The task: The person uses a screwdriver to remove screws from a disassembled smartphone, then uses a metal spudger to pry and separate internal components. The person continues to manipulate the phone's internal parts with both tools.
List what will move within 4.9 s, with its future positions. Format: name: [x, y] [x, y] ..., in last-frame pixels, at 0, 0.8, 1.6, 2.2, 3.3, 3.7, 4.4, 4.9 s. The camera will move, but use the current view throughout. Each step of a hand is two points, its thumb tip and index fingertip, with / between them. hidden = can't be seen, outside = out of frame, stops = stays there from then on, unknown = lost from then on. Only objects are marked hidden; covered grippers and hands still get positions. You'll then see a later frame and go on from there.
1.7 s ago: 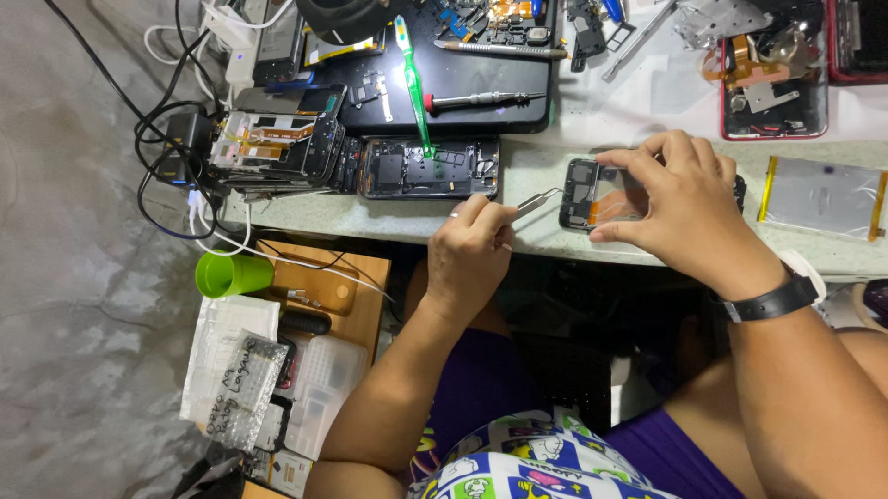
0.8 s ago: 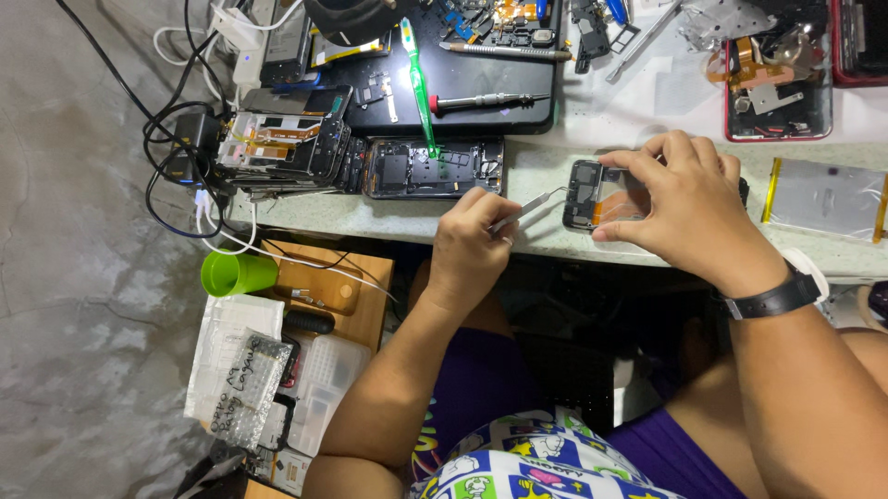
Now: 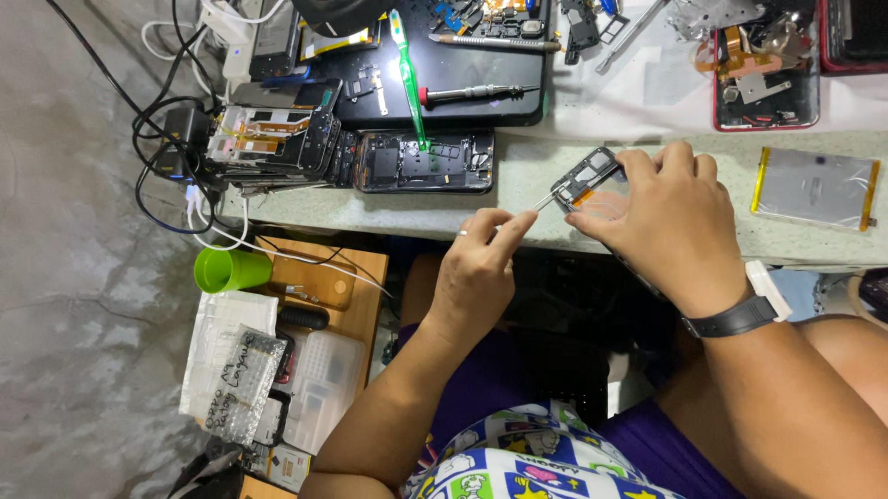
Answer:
curved metal tweezers: [530, 213] [549, 222] [518, 198] [505, 80] [479, 63] stops
red-capped precision screwdriver: [477, 93] [477, 93] [477, 93] hidden [497, 67] [472, 193] [510, 189] [524, 163]
opened smartphone with orange flex cable: [620, 215] [620, 215] [622, 212] [628, 214] [641, 214] [638, 209] [641, 213] [641, 205]
left hand: [501, 245]/[530, 210] [521, 255]/[543, 225] [504, 207]/[504, 194] [487, 90]/[487, 80] [460, 89]/[476, 68] [488, 195]/[480, 168] [525, 186]/[516, 175] [537, 176]/[517, 118]
right hand: [578, 217]/[626, 154] [576, 220]/[626, 156] [579, 224]/[626, 155] [624, 249]/[613, 158] [653, 258]/[623, 167] stops

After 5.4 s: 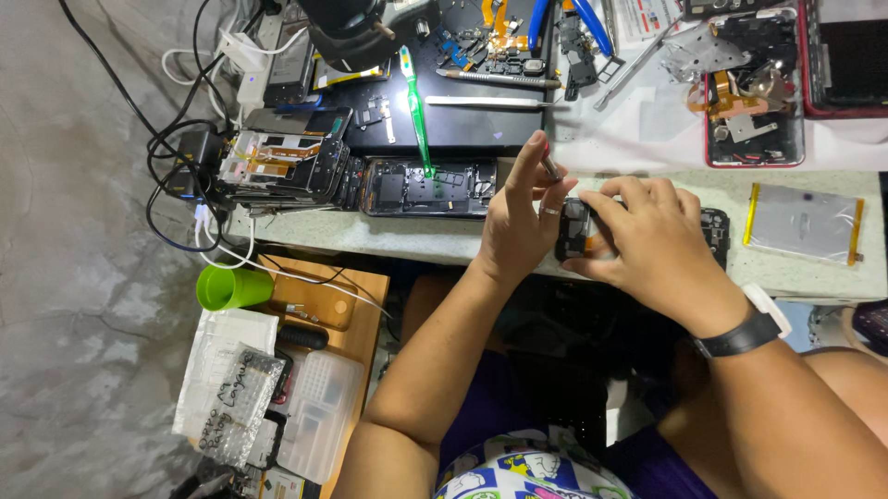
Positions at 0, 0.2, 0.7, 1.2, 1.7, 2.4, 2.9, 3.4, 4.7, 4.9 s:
red-capped precision screwdriver: [552, 166] [552, 166] [559, 170] [563, 161] [553, 164] [557, 169] [558, 172] [558, 172] [562, 156] [576, 143]
opened smartphone with orange flex cable: [641, 233] [643, 232] [643, 231] [642, 231] [643, 231] [644, 231] [643, 232] [646, 232] [646, 235] [649, 211]
left hand: [571, 180]/[537, 132] [571, 182]/[540, 133] [568, 182]/[553, 135] [570, 178]/[561, 125] [573, 179]/[545, 130] [570, 180]/[553, 138] [574, 184]/[557, 142] [573, 182]/[557, 142] [587, 176]/[548, 118] [596, 166]/[566, 102]
right hand: [575, 268]/[579, 194] [576, 265]/[581, 196] [574, 268]/[582, 195] [573, 268]/[580, 195] [575, 269]/[581, 192] [574, 271]/[582, 194] [574, 271]/[582, 194] [575, 270]/[585, 194] [645, 275]/[623, 203] [636, 248]/[625, 187]

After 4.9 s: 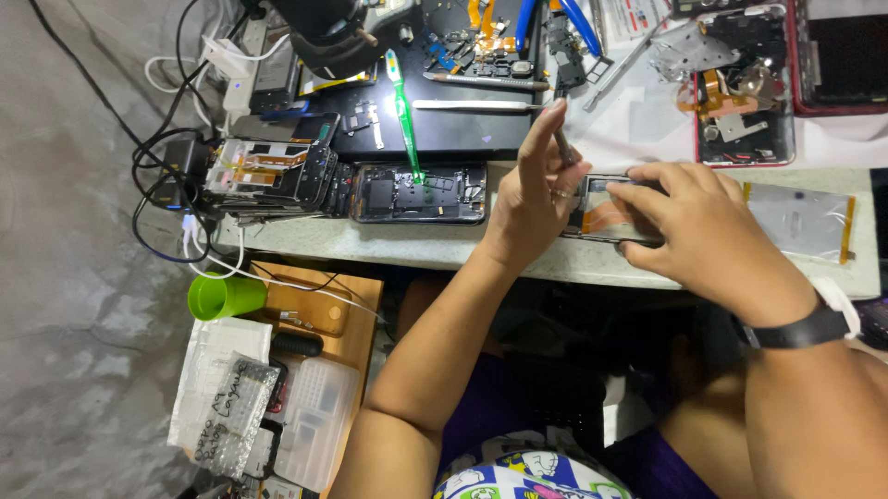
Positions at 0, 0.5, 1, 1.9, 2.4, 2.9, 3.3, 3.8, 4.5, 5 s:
red-capped precision screwdriver: [563, 146] [570, 141] [570, 146] [637, 150] [603, 140] [612, 150] [626, 144] [607, 145] stops
left hand: [584, 169]/[551, 106] [589, 161]/[559, 100] [588, 163]/[562, 110] [621, 162]/[645, 122] [616, 153]/[613, 97] [616, 160]/[629, 116] [611, 145]/[632, 103] [613, 154]/[614, 107] [616, 160]/[627, 109] [625, 158]/[629, 101]
right hand: [626, 249]/[613, 189] [641, 258]/[614, 200] [641, 251]/[611, 200] [596, 180]/[629, 146] [601, 179]/[616, 132] [602, 180]/[625, 125] [597, 179]/[627, 119] [599, 176]/[625, 122] [608, 181]/[636, 112] [610, 177]/[628, 118]

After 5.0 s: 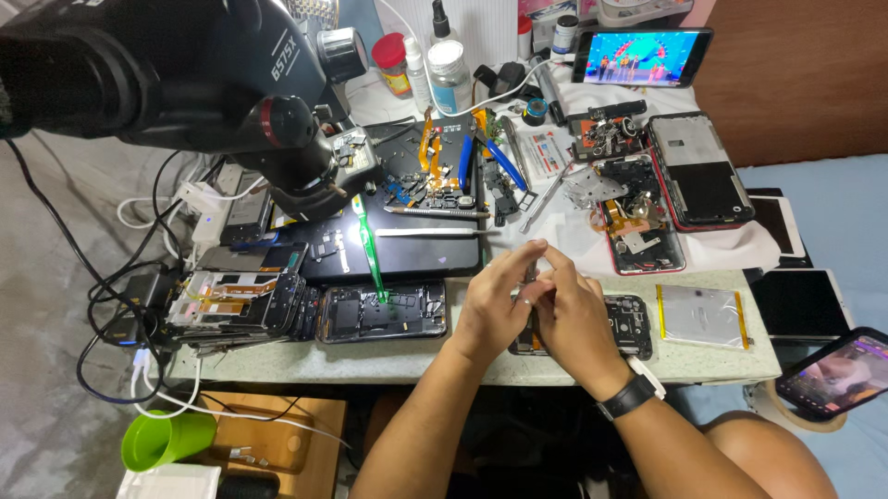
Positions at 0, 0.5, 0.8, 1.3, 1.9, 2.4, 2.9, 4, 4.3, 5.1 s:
red-capped precision screwdriver: [531, 272] [504, 263] [492, 256] [493, 252] [495, 252] [487, 259] [489, 264] [494, 279] [492, 278] [517, 288]
left hand: [547, 281]/[541, 240] [519, 268]/[480, 234] [505, 259]/[458, 222] [500, 257]/[460, 210] [506, 260]/[465, 214] [497, 257]/[455, 220] [503, 267]/[486, 236] [502, 280]/[488, 253] [501, 279]/[489, 252] [513, 281]/[512, 254]
right hand: [538, 295]/[544, 250] [533, 298]/[541, 249] [548, 282]/[564, 243] [553, 282]/[585, 235] [538, 290]/[566, 249] [540, 285]/[558, 247] [519, 336]/[522, 297] [515, 323]/[515, 296] stops

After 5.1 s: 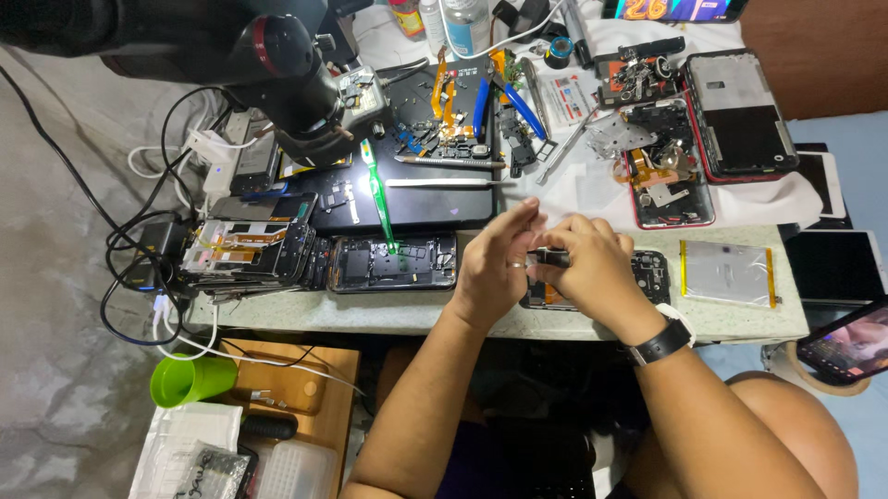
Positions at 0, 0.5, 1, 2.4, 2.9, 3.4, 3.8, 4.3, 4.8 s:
red-capped precision screwdriver: [534, 236] [536, 230] [521, 233] [542, 235] [529, 225] [524, 229] [485, 218] [503, 217] [479, 230]
left hand: [530, 230]/[529, 199] [540, 231]/[537, 207] [542, 223]/[526, 196] [536, 235]/[543, 205] [530, 229]/[530, 196] [530, 230]/[519, 201] [503, 220]/[455, 190] [522, 222]/[492, 185] [497, 229]/[450, 211]
right hand: [528, 272]/[533, 248] [535, 273]/[537, 247] [531, 273]/[538, 245] [535, 271]/[534, 242] [533, 271]/[534, 244] [528, 268]/[533, 246] [527, 268]/[527, 249] [525, 271]/[528, 247] [518, 253]/[524, 255]

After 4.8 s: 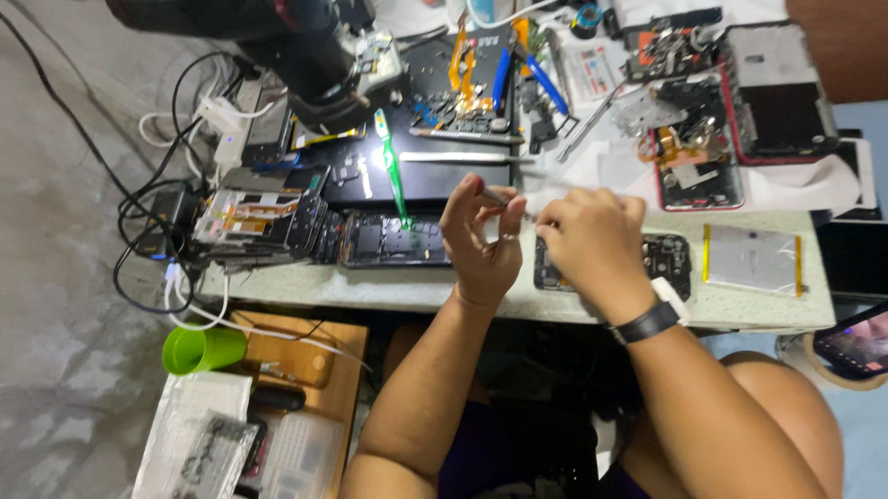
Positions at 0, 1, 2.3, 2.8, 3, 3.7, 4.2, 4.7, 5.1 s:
red-capped precision screwdriver: [501, 201] [508, 196] [511, 199] [511, 218] [513, 224] [524, 221] [523, 214] [538, 221] [542, 220]
left hand: [519, 201]/[472, 179] [523, 196]/[462, 180] [523, 202]/[476, 175] [519, 221]/[492, 193] [521, 227]/[498, 198] [531, 228]/[514, 202] [533, 219]/[515, 185] [541, 225]/[535, 198] [546, 223]/[542, 190]
right hand: [539, 228]/[544, 231] [555, 217]/[563, 211] [565, 236]/[571, 219] [563, 297]/[564, 233] [569, 294]/[561, 233] [567, 295]/[561, 237] [566, 295]/[562, 240] [555, 282]/[559, 239] [550, 250]/[552, 236]

